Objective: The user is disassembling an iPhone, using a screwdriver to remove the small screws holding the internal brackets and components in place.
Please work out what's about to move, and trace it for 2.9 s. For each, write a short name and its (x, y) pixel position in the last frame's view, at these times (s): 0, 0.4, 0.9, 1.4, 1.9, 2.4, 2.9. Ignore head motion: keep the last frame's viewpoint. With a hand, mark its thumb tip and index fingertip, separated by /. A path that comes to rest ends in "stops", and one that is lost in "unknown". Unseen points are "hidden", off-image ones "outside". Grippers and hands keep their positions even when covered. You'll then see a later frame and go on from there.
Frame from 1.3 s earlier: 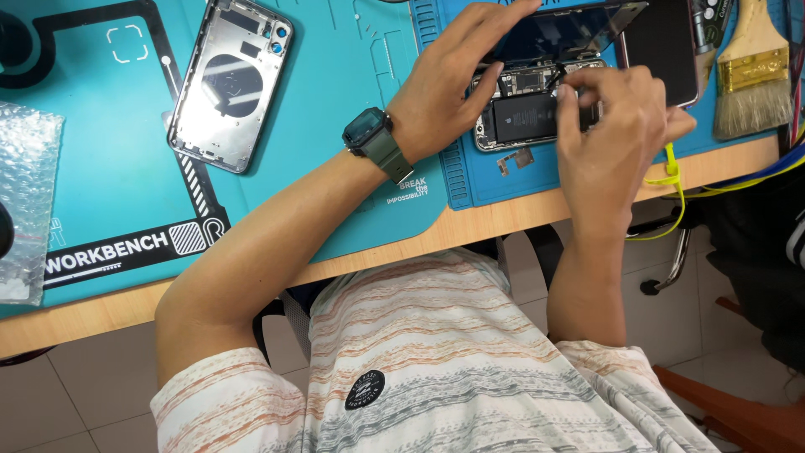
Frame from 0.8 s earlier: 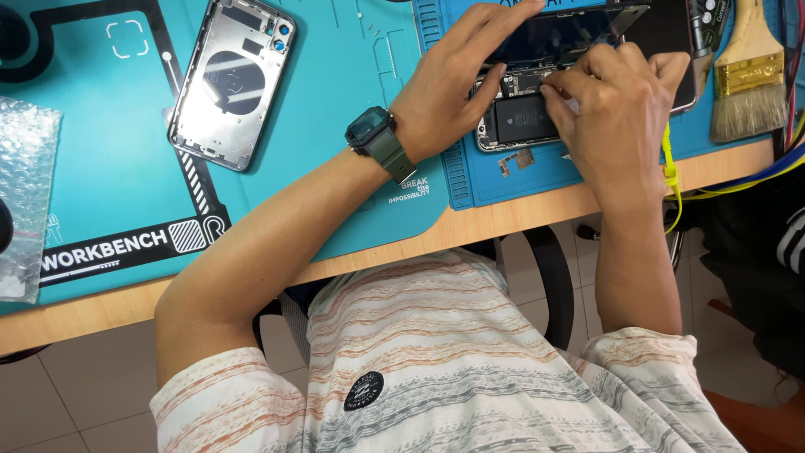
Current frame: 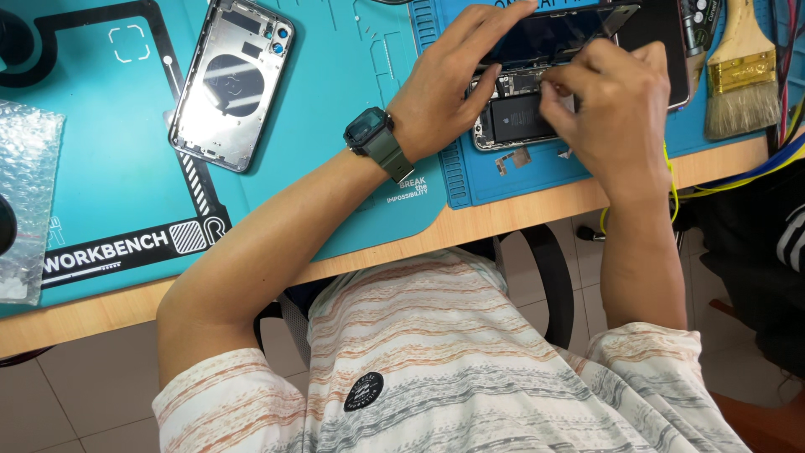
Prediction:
right hand: (554, 70)/(554, 79) (541, 77)/(548, 74) (550, 64)/(556, 89) (529, 98)/(532, 89) (532, 95)/(532, 89) stops

